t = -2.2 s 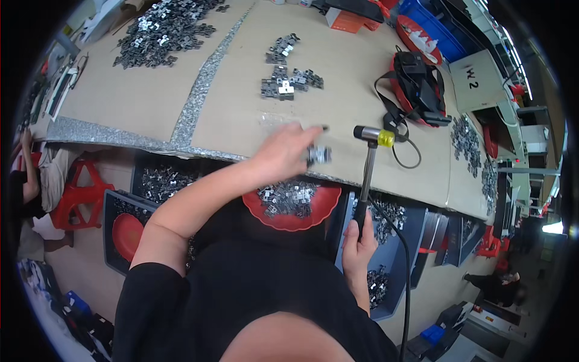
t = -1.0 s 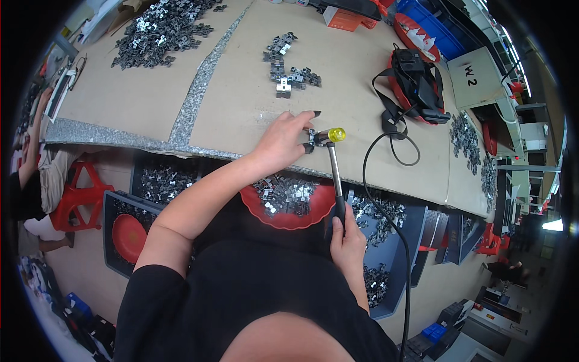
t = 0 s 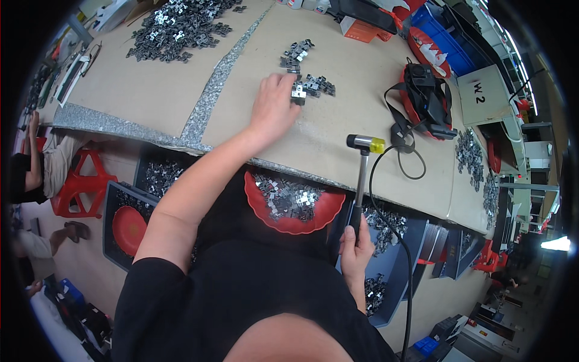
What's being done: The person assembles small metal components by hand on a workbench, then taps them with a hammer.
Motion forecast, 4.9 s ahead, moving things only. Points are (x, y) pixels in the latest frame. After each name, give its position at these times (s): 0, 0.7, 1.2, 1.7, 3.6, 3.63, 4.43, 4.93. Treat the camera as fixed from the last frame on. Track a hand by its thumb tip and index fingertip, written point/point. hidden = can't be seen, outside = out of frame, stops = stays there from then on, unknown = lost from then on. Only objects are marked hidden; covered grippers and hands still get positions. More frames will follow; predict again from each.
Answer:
hammer with yellow and black head: (360, 188) (351, 188) (342, 188) (342, 189) (372, 187) (373, 188) (353, 187) (349, 190)
small metal hinge piece: (299, 93) (311, 122) (319, 144) (318, 144) hidden hidden hidden hidden
small metal hinge piece: hidden (294, 85) (294, 85) (294, 85) (324, 161) (322, 174) hidden hidden
small metal hinge piece: hidden hidden hidden hidden (313, 87) (313, 87) (312, 87) (309, 101)
left hand: (292, 102)/(294, 80) (296, 128)/(308, 107) (309, 152)/(323, 127) (307, 154)/(321, 125) (306, 170)/(326, 138) (306, 176)/(326, 146) (296, 85)/(311, 66) (295, 108)/(303, 97)

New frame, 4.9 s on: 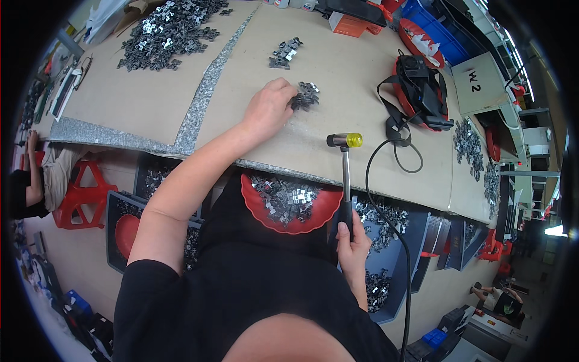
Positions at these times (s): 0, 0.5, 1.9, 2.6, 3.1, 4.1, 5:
hammer with yellow and black head: (346, 186) (344, 185) (355, 184) (349, 184) (345, 183) (364, 183) (344, 183)
small metal hinge piece: (300, 100) (316, 142) hidden hidden hidden hidden hidden
small metal hinge piece: hidden (300, 99) (309, 105) (287, 119) (320, 140) (320, 162) hidden
small metal hinge piece: hidden (309, 87) (309, 87) (309, 87) (309, 87) (309, 87) (324, 139)
left hand: (287, 107)/(294, 96) (303, 150)/(310, 138) (300, 109)/(301, 88) (278, 131)/(278, 110) (309, 149)/(322, 116) (305, 170)/(325, 138) (311, 149)/(328, 115)
right hand: (343, 226)/(350, 211) (342, 225)/(352, 209) (348, 224)/(354, 209) (343, 225)/(351, 210) (346, 223)/(355, 206) (356, 224)/(363, 209) (344, 223)/(352, 207)

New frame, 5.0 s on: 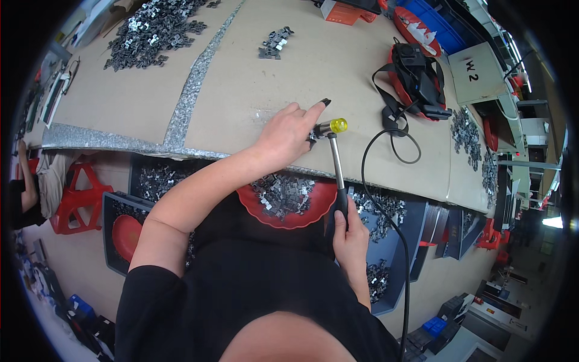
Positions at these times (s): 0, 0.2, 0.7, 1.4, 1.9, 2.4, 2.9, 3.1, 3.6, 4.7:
hammer with yellow and black head: (339, 175) (351, 173) (375, 172) (350, 177) (351, 176) (341, 181) (347, 181) (386, 191) (364, 179) (349, 179)
small metal hinge piece: (317, 131) (318, 132) (312, 146) hidden hidden hidden hidden hidden hidden hidden
small metal hinge piece: (270, 52) (270, 52) (270, 52) (305, 58) (318, 106) (317, 140) (315, 140) (317, 140) (309, 176) hidden
small metal hinge piece: hidden hidden hidden hidden hidden (299, 96) (299, 96) (299, 96) (299, 96) (310, 121)
left hand: (304, 141)/(321, 106) (305, 142)/(321, 106) (295, 157)/(315, 120) (296, 73)/(306, 55) (303, 109)/(323, 87) (303, 148)/(321, 118) (299, 152)/(309, 118) (300, 152)/(309, 116) (285, 180)/(307, 156) (293, 112)/(318, 107)
right hand: (341, 216)/(349, 200) (349, 217)/(359, 198) (359, 216)/(368, 199) (346, 217)/(351, 201) (346, 216)/(352, 202) (342, 223)/(350, 206) (346, 224)/(355, 205) (361, 232)/(376, 214) (355, 223)/(364, 205) (346, 219)/(351, 203)

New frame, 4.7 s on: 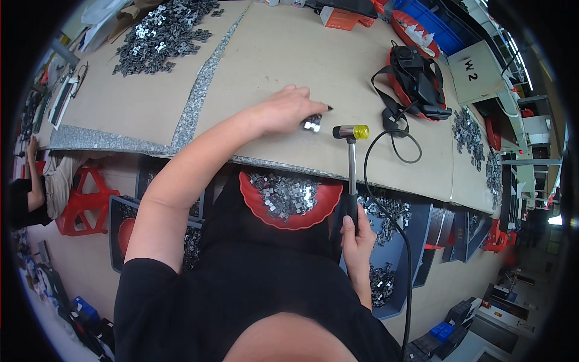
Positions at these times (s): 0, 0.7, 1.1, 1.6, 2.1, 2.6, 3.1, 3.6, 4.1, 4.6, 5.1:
hammer with yellow and black head: (352, 179) (344, 177) (389, 185) (369, 177) (350, 178) (347, 177) (334, 163) (349, 157) (364, 156) (372, 129) (368, 133)
red scalloped plastic bowl: (289, 197) (289, 197) (289, 197) (289, 197) (289, 197) (289, 197) (289, 197) (289, 197) (289, 197) (289, 197) (281, 183)
small metal hinge piece: (312, 123) (320, 134) (324, 134) (309, 184) hidden hidden hidden hidden hidden hidden hidden
small metal hinge piece: (283, 99) (283, 99) (283, 99) (283, 99) (288, 108) (283, 112) (294, 123) (299, 122) (298, 124) hidden hidden
left hand: (295, 115)/(320, 110) (311, 140)/(320, 123) (310, 141)/(321, 115) (296, 186)/(320, 169) (280, 115)/(289, 100) (270, 113)/(267, 103) (287, 134)/(293, 104) (290, 133)/(298, 96) (288, 135)/(298, 97) (265, 202)/(271, 190) (251, 175)/(249, 170)
right hand: (349, 219)/(354, 203) (346, 216)/(354, 199) (362, 220)/(374, 201) (362, 218)/(370, 201) (349, 218)/(354, 203) (347, 217)/(354, 200) (338, 207)/(346, 189) (343, 206)/(353, 185) (357, 197)/(366, 182) (374, 164)/(385, 148) (360, 203)/(360, 188)

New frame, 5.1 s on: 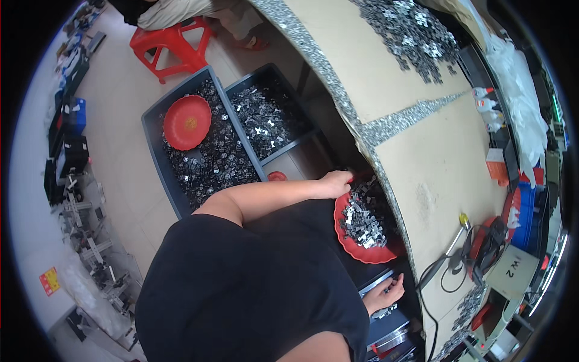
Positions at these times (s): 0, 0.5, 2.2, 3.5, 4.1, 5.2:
red scalloped plastic bowl: (365, 220) (314, 141) (266, 120) (367, 238) (379, 266) (399, 297)
left hand: (348, 188)/(348, 183) (282, 155)/(285, 145) (250, 135)/(251, 138) (346, 203)/(357, 191) (368, 228)/(383, 215) (388, 267)/(402, 263)
right hand: (393, 284)/(403, 276) (398, 265)/(404, 255) (359, 262)/(363, 256) (388, 268)/(393, 275) (331, 319)/(336, 326) (335, 309)/(338, 312)

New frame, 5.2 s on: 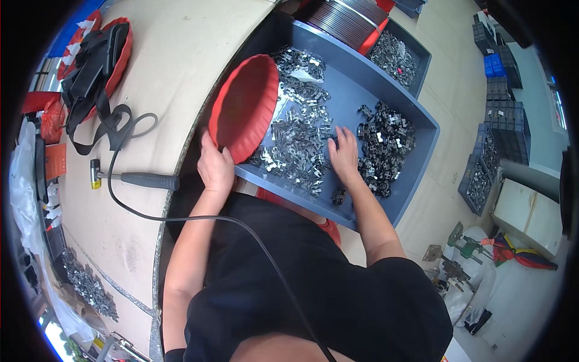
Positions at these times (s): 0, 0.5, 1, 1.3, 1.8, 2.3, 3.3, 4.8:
red scalloped plastic bowl: (244, 109) (254, 111) (254, 111) (253, 110) (257, 111) (260, 111) (250, 109) (258, 111)
dark metal hinge piece: hidden (328, 148) (330, 147) (357, 137) hidden hidden hidden hidden
bunch of shiny metal pieces: (297, 149) (297, 149) (297, 149) (297, 149) (297, 149) (283, 142) (268, 121) (244, 127)
left hand: (222, 152)/(206, 137) (222, 147)/(211, 119) (222, 146)/(212, 118) (222, 146)/(210, 117) (224, 145)/(215, 118) (226, 145)/(219, 117) (228, 142)/(219, 132) (227, 135)/(227, 131)
right hand: (331, 142)/(338, 129) (332, 166)/(335, 153) (337, 150)/(341, 142) (366, 141)/(368, 137) (338, 166)/(341, 156) (293, 181)/(324, 150) (306, 104)/(321, 97) (265, 128)/(281, 115)

